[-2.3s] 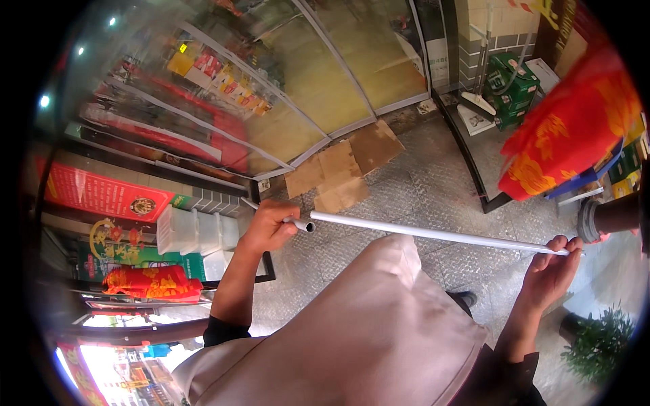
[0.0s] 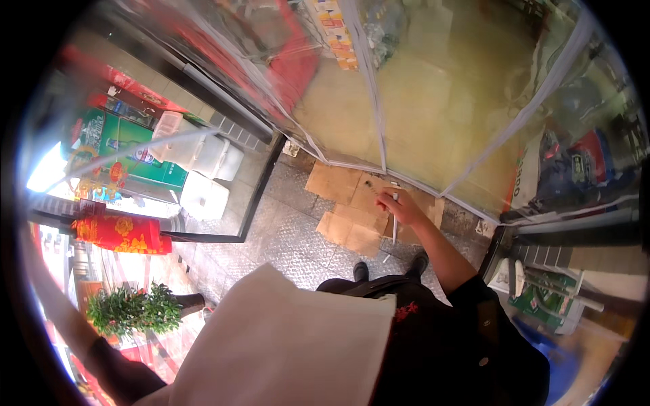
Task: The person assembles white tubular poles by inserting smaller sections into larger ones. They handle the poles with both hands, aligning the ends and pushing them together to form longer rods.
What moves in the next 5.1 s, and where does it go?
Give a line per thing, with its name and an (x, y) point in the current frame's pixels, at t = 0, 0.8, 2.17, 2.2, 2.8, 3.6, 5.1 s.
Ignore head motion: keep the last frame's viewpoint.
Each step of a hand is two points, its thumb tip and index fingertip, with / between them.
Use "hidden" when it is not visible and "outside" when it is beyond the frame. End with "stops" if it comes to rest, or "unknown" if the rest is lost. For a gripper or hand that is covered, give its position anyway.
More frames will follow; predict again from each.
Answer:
wider white tubular pole: hidden (258, 227) (241, 246) (245, 246) (286, 243) (227, 265) (242, 277)
narrower white tubular pole: (395, 218) (323, 204) (326, 187) (322, 184) (284, 162) (316, 234) (376, 236)
long metal spring with white tube end: (371, 186) (293, 204) (310, 210) (304, 211) (302, 236) (242, 246) (250, 255)
right hand: (375, 196)/(375, 204) (306, 212)/(310, 210) (309, 139)/(307, 149) (309, 132)/(307, 143) (227, 88)/(219, 80) (349, 248)/(350, 241) (356, 212)/(355, 207)

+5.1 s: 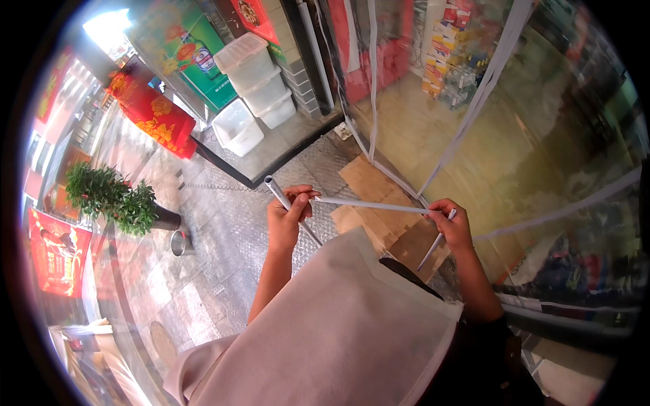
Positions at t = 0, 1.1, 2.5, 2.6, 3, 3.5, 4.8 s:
wider white tubular pole: (297, 216) (279, 205) (279, 236) (280, 234) (279, 237) (271, 239) (356, 235)
narrower white tubular pole: (437, 241) (446, 249) (442, 200) (450, 201) (447, 198) (423, 198) (495, 209)
long metal spring with white tube end: (317, 199) (350, 204) (377, 150) (360, 176) (410, 167) (350, 205) (236, 189)
left hand: (305, 194)/(309, 188) (251, 172)/(262, 164) (334, 219)/(324, 217) (337, 224)/(326, 220) (343, 227)/(332, 224) (341, 223)/(323, 227) (202, 178)/(215, 180)
right hand: (432, 213)/(431, 208) (431, 228)/(431, 225) (564, 175)/(553, 176) (556, 168)/(545, 169) (526, 159)/(518, 161) (471, 170)/(458, 175) (450, 211)/(443, 216)

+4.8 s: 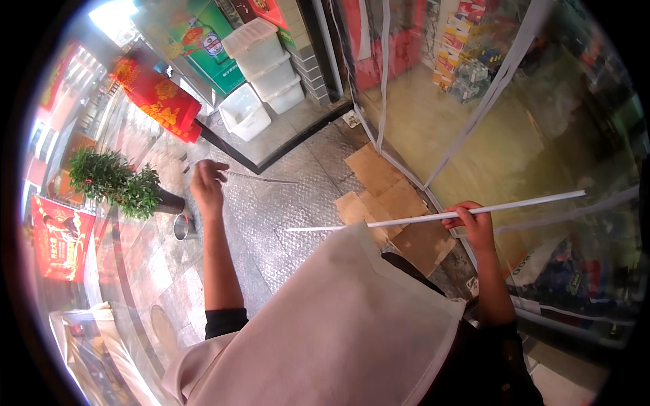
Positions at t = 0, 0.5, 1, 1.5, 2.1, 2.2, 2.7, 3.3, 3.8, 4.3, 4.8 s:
wider white tubular pole: (361, 225) (349, 220) (333, 240) (371, 214) (345, 180) (344, 180) (347, 182) (390, 207) (332, 209) (329, 235) (346, 247)
narrower white tubular pole: (503, 206) (475, 182) (476, 164) (508, 198) (488, 207) (490, 207) (492, 207) (460, 115) (292, 105) (270, 164) hidden
long metal spring with white tube end: (239, 175) (236, 134) (333, 201) (306, 225) (231, 215) (207, 217) (220, 246) (225, 236) (285, 213) (333, 213) (369, 243)
left hand: (204, 163)/(217, 165) (172, 184)/(179, 183) (238, 191)/(247, 191) (275, 187)/(282, 174) (192, 214)/(200, 216) (172, 224)/(178, 228) (195, 221)/(203, 219) (281, 228)/(281, 220) (348, 207)/(343, 203) (315, 209)/(317, 209) (263, 266)/(271, 270)
right hand: (458, 206)/(449, 209) (405, 199)/(405, 179) (409, 196)/(398, 176) (441, 198)/(435, 195) (505, 203)/(501, 197) (509, 205)/(505, 199) (506, 202)/(502, 198) (406, 178)/(408, 181) (321, 200)/(329, 191) (333, 215)/(330, 209) (386, 252)/(386, 252)

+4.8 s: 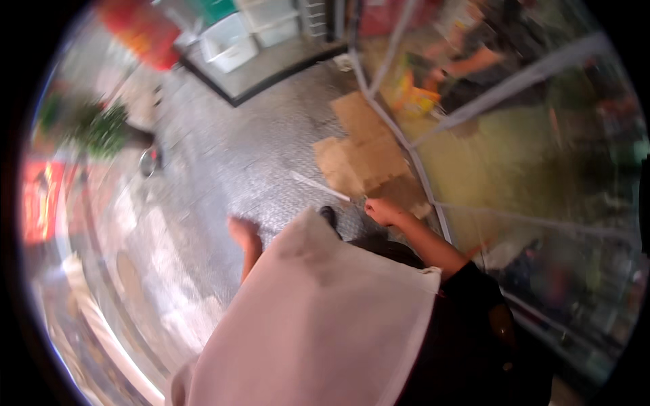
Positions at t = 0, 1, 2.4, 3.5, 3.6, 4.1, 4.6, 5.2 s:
wider white tubular pole: (332, 205) (340, 214) (319, 199) (269, 242) (273, 254) (273, 258) (260, 293) (282, 290)
narrower white tubular pole: hidden hidden (314, 195) (263, 217) (264, 223) (272, 236) (239, 263) (281, 293)
long metal spring with white tube end: (352, 200) (402, 202) (341, 178) (319, 162) (297, 168) (258, 162) outside outside
left hand: (234, 214)/(242, 219) (258, 194)/(271, 200) (331, 187)/(320, 174) (226, 226)/(242, 227) (235, 234)/(244, 234) (276, 241)/(271, 231) (239, 254)/(235, 241) (267, 259)/(280, 252)
right hand: (369, 212)/(369, 213) (408, 213)/(409, 213) (350, 188)/(348, 181) (291, 233)/(279, 225) (291, 231)/(280, 224) (309, 181)/(303, 191) outside outside

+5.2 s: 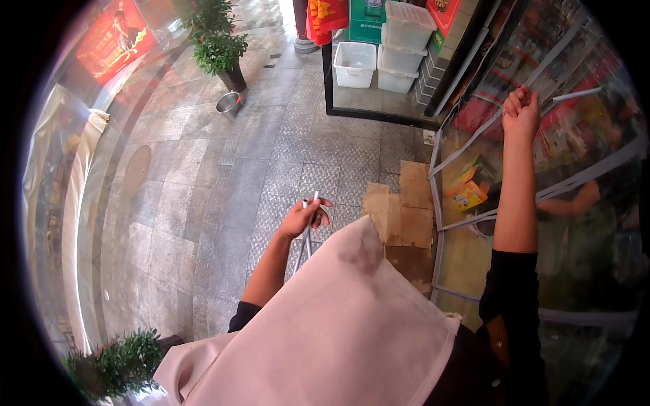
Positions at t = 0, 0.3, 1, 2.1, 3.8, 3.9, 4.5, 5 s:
wider white tubular pole: (308, 236) (283, 225) (324, 237) (321, 246) (324, 269) (325, 268) (332, 266) (325, 257)
narrower white tubular pole: (304, 239) (271, 238) (338, 231) (297, 270) (371, 279) (371, 278) (374, 274) (370, 267)
long metal spring with white tube end: (548, 101) (389, 175) (405, 246) (464, 258) (478, 259) (482, 254) (439, 247) (438, 231)
left hand: (320, 200)/(330, 206) (285, 192)/(286, 194) (350, 239)/(344, 227) (360, 274)/(360, 269) (373, 287)/(370, 279) (372, 287)/(370, 279) (378, 280)/(370, 280) (372, 271)/(365, 270)
right hand: (536, 92)/(522, 85) (508, 135)/(494, 126) (371, 238)/(364, 232) (387, 265)/(383, 264) (383, 273)/(386, 274) (383, 273)/(385, 273) (418, 254)/(398, 264) (439, 231)/(429, 234)

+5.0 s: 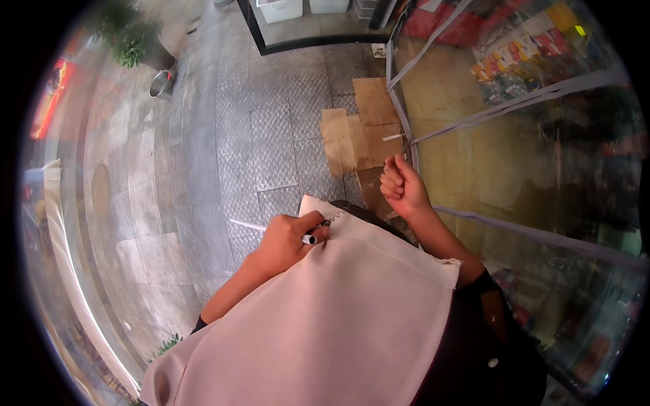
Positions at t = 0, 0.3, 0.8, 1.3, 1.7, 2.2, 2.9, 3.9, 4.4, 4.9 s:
wider white tubular pole: (266, 229) (266, 234) (307, 232) (299, 210) (310, 233) (314, 238) (322, 241) (275, 188) (276, 188) (278, 171)
narrower white tubular pole: (322, 225) (314, 241) (321, 224) (317, 203) (339, 224) (339, 230) (349, 234) (307, 174) (295, 182) (277, 180)
long metal spring with white tube end: (398, 160) (381, 213) (363, 207) (444, 194) (444, 198) (364, 223) (405, 222) (467, 158) (438, 165) (431, 153)
left hand: (325, 230)/(317, 231) (320, 243)/(314, 243) (330, 229)/(323, 225) (315, 211)/(315, 204) (333, 236)/(337, 224) (338, 238)/(338, 233) (342, 241)/(342, 236) (305, 178)/(308, 189) (306, 184)/(302, 185) (299, 161)/(309, 154)
right hand: (401, 157)/(389, 163) (374, 215)/(379, 212) (357, 215)/(349, 205) (362, 212)/(356, 204) (370, 224)/(370, 217) (374, 227)/(374, 220) (372, 245)/(379, 239) (522, 134)/(500, 138) (518, 137)/(495, 145) (528, 116)/(507, 122)

